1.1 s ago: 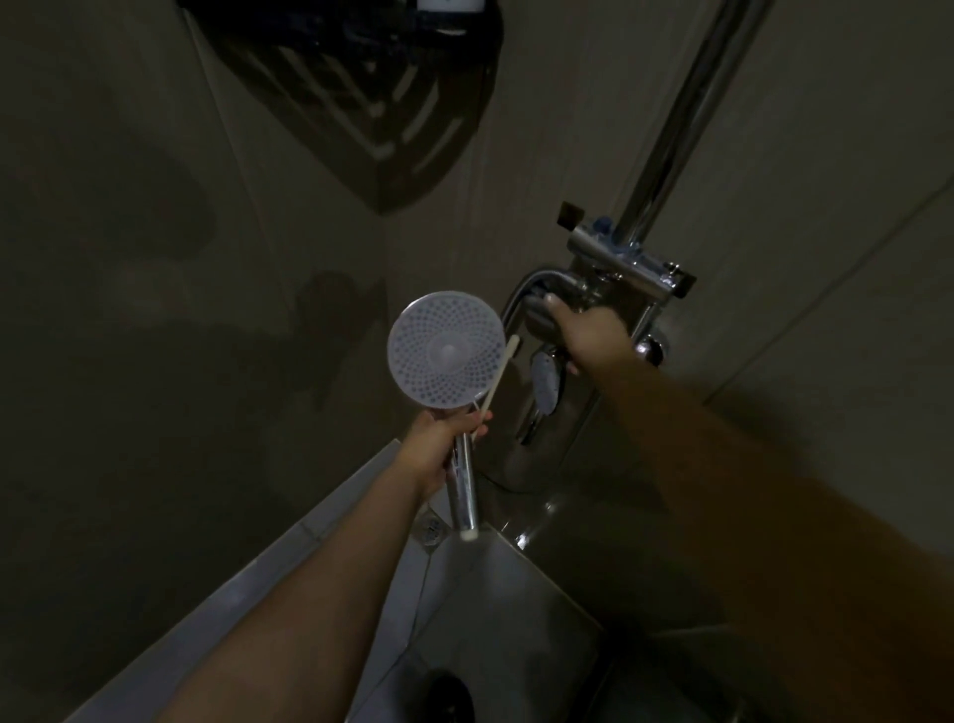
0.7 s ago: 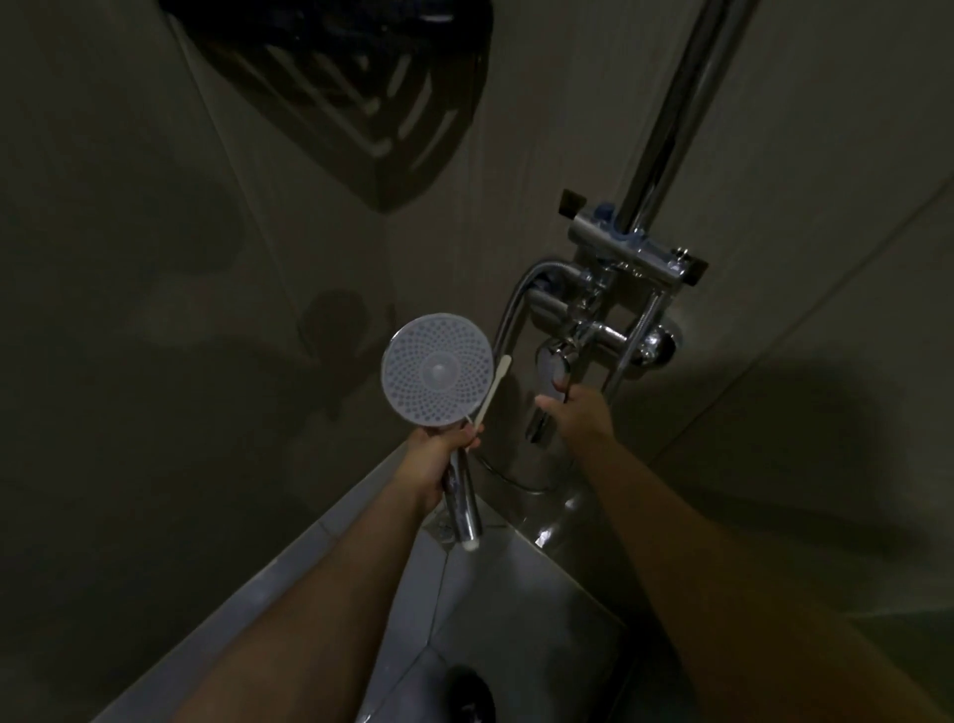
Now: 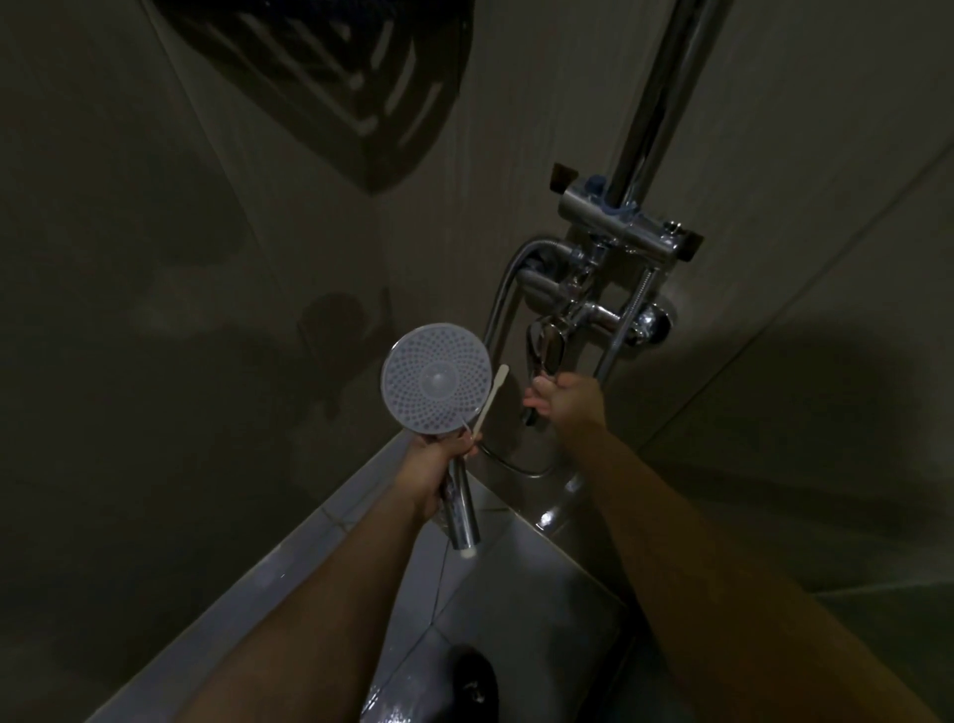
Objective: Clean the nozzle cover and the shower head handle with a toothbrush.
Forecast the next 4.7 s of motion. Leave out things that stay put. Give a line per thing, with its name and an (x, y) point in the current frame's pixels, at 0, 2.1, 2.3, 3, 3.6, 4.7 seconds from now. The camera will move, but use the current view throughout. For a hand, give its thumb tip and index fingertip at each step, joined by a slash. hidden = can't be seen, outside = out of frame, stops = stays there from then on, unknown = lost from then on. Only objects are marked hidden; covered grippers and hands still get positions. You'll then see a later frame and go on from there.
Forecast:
round chrome shower head: (440, 401) (408, 409) (401, 406) (372, 360) (231, 15) outside
white toothbrush: (486, 408) hidden (502, 441) (482, 370) outside outside
left hand: (472, 441)/(472, 429) (446, 441)/(442, 428) (438, 442)/(435, 428) (407, 404)/(403, 394) (306, 137)/(271, 122) (211, 106)/(151, 87)

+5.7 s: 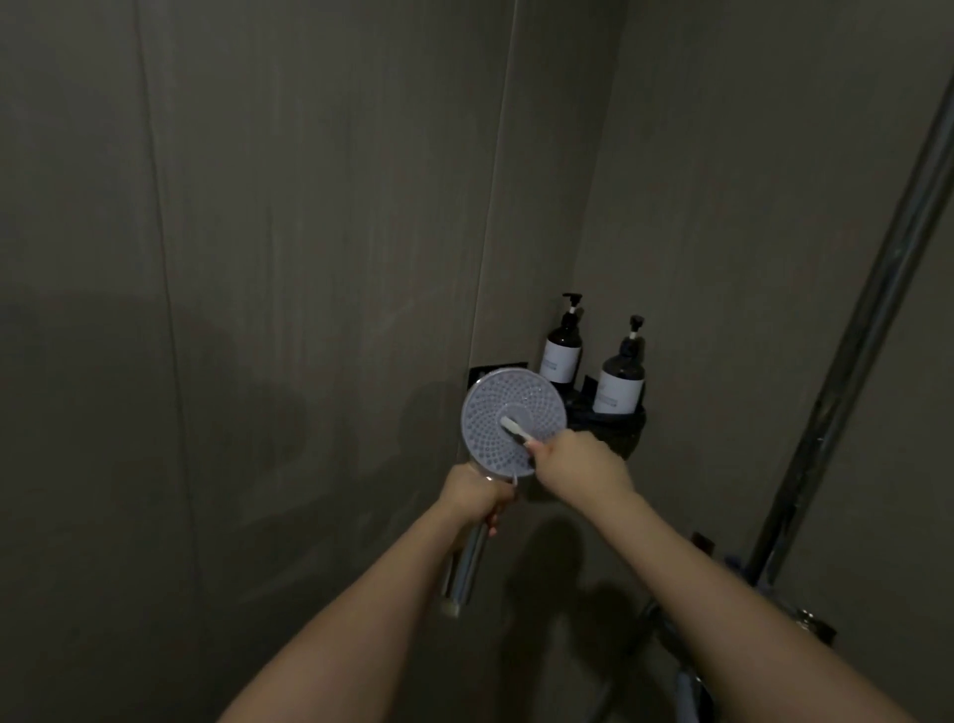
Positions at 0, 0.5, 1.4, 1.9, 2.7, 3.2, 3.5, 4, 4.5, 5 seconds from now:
round chrome shower head: (507, 443) (506, 445) (502, 447) (509, 454) (501, 456) (514, 468) (512, 465) (527, 466) (534, 477) (532, 473)
white toothbrush: (543, 450) (565, 440) (602, 421) (592, 457) (640, 450) (573, 470) (587, 460) (561, 486) (650, 422) (570, 466)
left hand: (513, 499)/(505, 495) (515, 498)/(506, 493) (511, 507)/(502, 501) (516, 511)/(508, 506) (509, 516)/(501, 509) (518, 529)/(513, 522) (514, 527)/(506, 520) (526, 535)/(523, 526) (532, 540)/(527, 532) (533, 543)/(525, 537)
right hand: (539, 428)/(554, 470) (551, 432)/(559, 476) (586, 415)/(588, 458) (581, 442)/(594, 486) (622, 444)/(625, 483) (576, 448)/(581, 481) (584, 448)/(585, 473) (541, 465)/(555, 480) (634, 415)/(646, 440) (549, 446)/(544, 441)

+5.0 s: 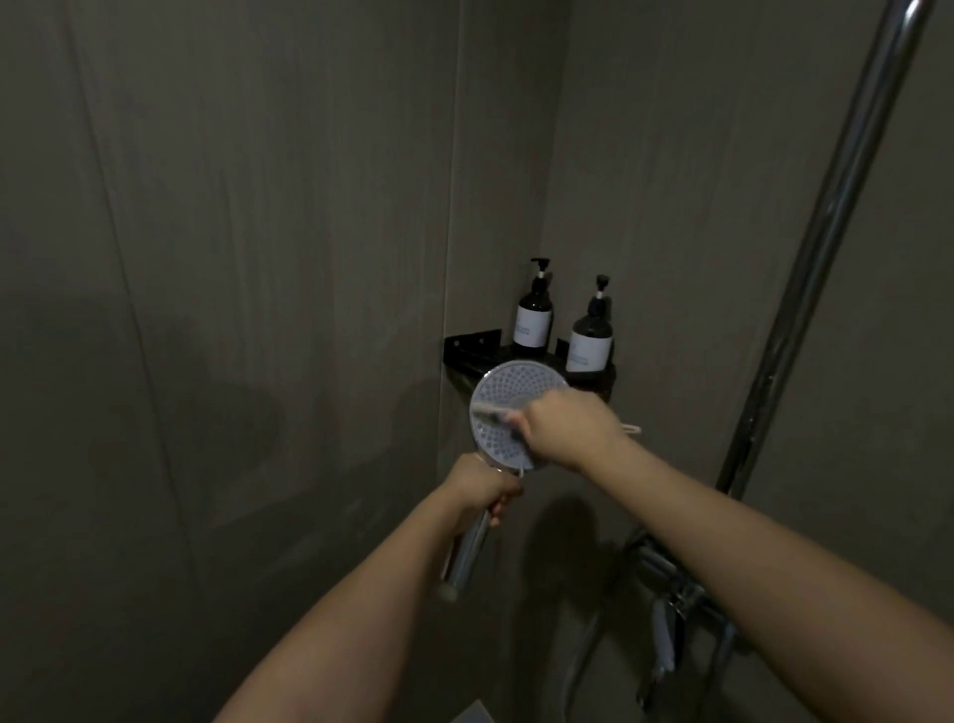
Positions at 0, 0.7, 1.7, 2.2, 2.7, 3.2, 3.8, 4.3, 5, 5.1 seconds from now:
round chrome shower head: (510, 429) (512, 440) (471, 366) (502, 340) (489, 335) (478, 323) (427, 323) (405, 326) (462, 369) (467, 375)
white toothbrush: (544, 419) (595, 379) (593, 388) (552, 396) (551, 383) (533, 421) (512, 472) (600, 445) (550, 299) (488, 318)
left hand: (514, 494)/(506, 488) (501, 499)/(496, 494) (478, 389)/(490, 415) (474, 331)/(526, 353) (461, 332)/(512, 363) (450, 321)/(500, 359) (404, 318)/(453, 360) (388, 324)/(436, 361) (449, 363)/(478, 408) (455, 368)/(478, 412)
right hand: (524, 401)/(519, 398) (578, 381)/(584, 394) (577, 380)/(602, 423) (509, 385)/(556, 414) (508, 371)/(550, 406) (486, 424)/(526, 439) (472, 480)/(505, 477) (550, 444)/(581, 450) (524, 278)/(549, 314) (459, 295)/(496, 320)

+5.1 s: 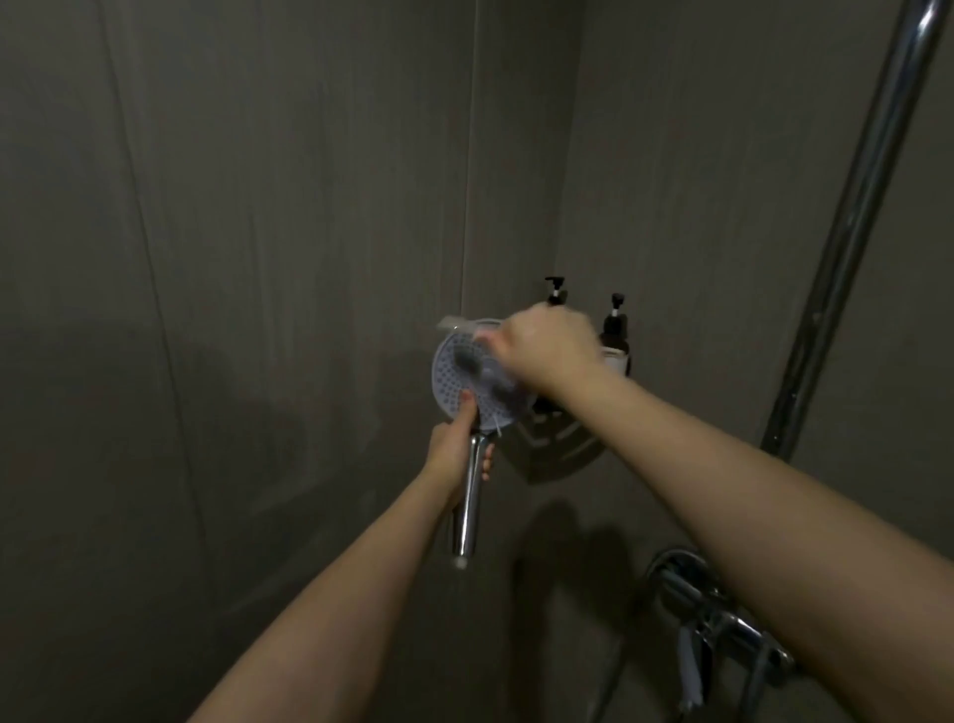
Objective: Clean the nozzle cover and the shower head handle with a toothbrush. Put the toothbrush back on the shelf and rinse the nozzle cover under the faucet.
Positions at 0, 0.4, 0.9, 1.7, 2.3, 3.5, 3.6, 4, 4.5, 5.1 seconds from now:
round chrome shower head: (483, 395) (490, 400) (473, 382) (485, 345) (476, 318) (483, 335) (493, 346) (541, 442) (572, 556) (589, 576)
white toothbrush: (504, 338) (506, 357) (589, 366) (575, 337) (531, 347) hidden hidden hidden outside outside
left hand: (471, 388)/(495, 432) (479, 396)/(497, 442) (460, 379)/(494, 416) (474, 342)/(502, 369) (464, 315)/(488, 347) (473, 331)/(497, 364) (481, 343)/(506, 376) (541, 448)/(540, 451) (564, 563)/(558, 558) (580, 578)/(579, 565)
right hand: (475, 317)/(512, 340) (483, 338)/(516, 369) (578, 357)/(587, 375) (580, 349)/(580, 366) (531, 354)/(538, 348) (530, 301)/(516, 311) (521, 329)/(520, 324) (565, 435)/(568, 424) (602, 556)/(610, 544) (600, 604)/(603, 593)

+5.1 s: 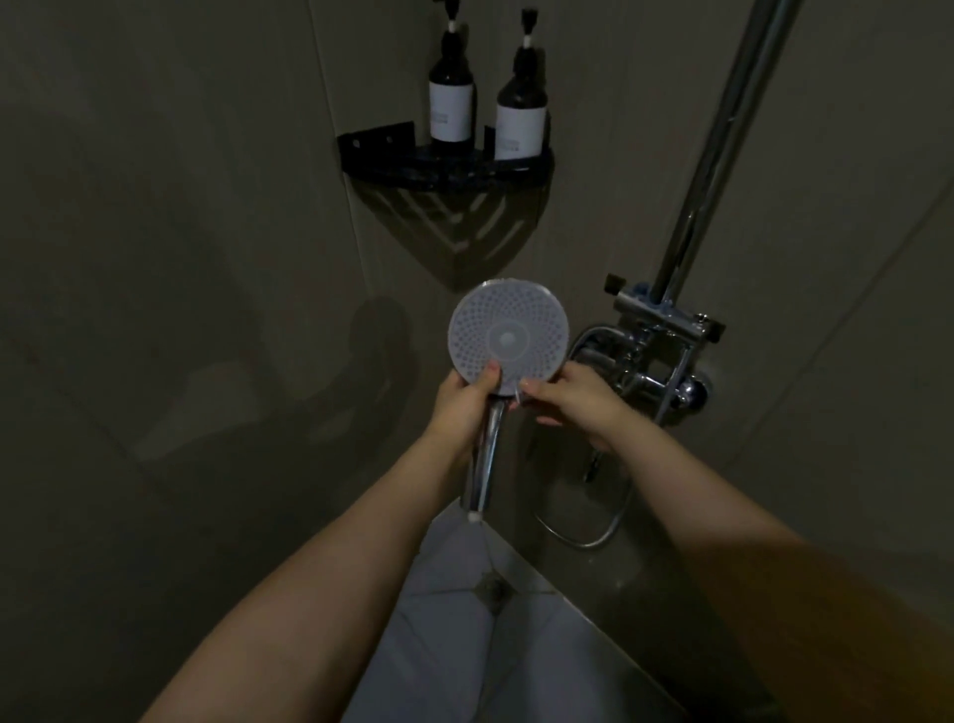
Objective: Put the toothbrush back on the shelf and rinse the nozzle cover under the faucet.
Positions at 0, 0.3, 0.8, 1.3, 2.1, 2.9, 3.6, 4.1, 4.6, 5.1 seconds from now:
round chrome shower head: (505, 359) (487, 300) (447, 367) (435, 428) (446, 456) (450, 467) (440, 447) (421, 398) (415, 249) (469, 129)
white toothbrush: (432, 529) (432, 529) (432, 529) (432, 529) hidden hidden (438, 508) (412, 444) (353, 251) (389, 214)
left hand: (496, 362)/(496, 351) (477, 309)/(479, 302) (444, 381)/(448, 374) (422, 474)/(433, 455) (433, 527)/(431, 533) (436, 536)/(433, 538) (439, 503)/(440, 506) (411, 441)/(413, 434) (352, 264)/(362, 250) (413, 66)/(413, 82)
right hand: (516, 382)/(520, 373) (477, 380)/(471, 373) (441, 426)/(436, 411) (433, 471)/(432, 458) (452, 491)/(449, 485) (466, 496)/(463, 491) (451, 485)/(450, 474) (432, 445)/(431, 437) (415, 318)/(408, 300) (458, 217)/(455, 208)

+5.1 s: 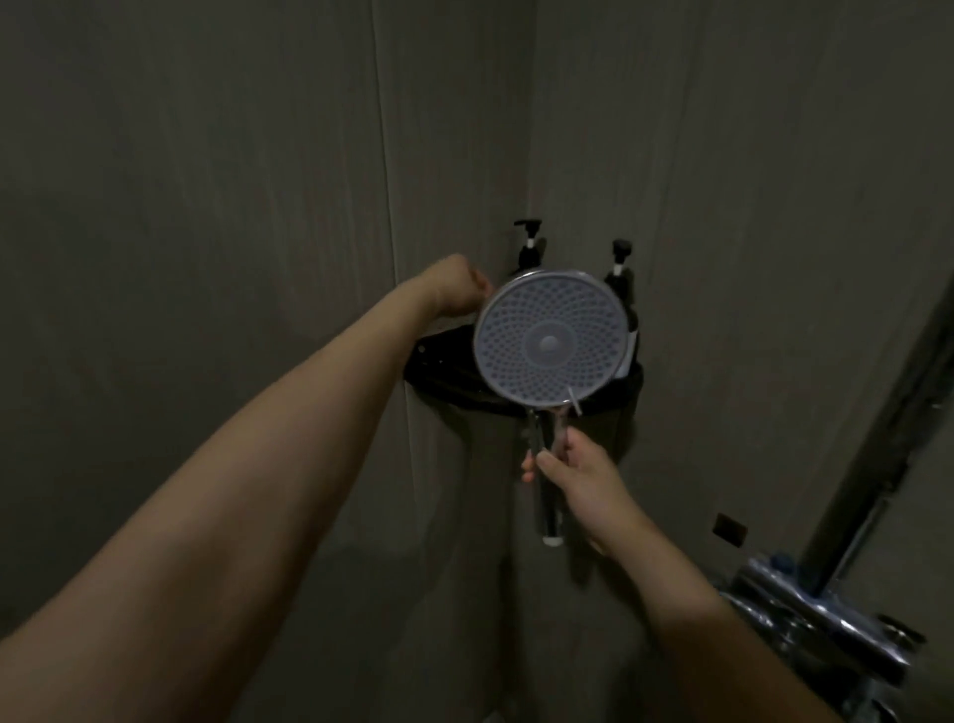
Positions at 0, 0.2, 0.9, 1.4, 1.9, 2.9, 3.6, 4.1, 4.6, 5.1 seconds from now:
round chrome shower head: (552, 362) (600, 351) (597, 375) (588, 368) (587, 518) outside outside outside outside outside
white toothbrush: (449, 438) (465, 421) (520, 366) (519, 381) (517, 402) hidden hidden hidden hidden hidden
chrome faucet lever: outside outside outside outside outside outside (738, 722) (739, 718) (741, 696) (741, 696)
left hand: (491, 292)/(489, 304) (505, 333)/(500, 331) (513, 364)/(514, 367) (506, 286)/(549, 298) (612, 614)/(636, 610) outside outside outside outside outside
right hand: (534, 456)/(533, 453) (578, 441)/(573, 437) (584, 461)/(574, 458) (571, 462)/(565, 461) (585, 636)/(569, 595) outside outside outside outside outside

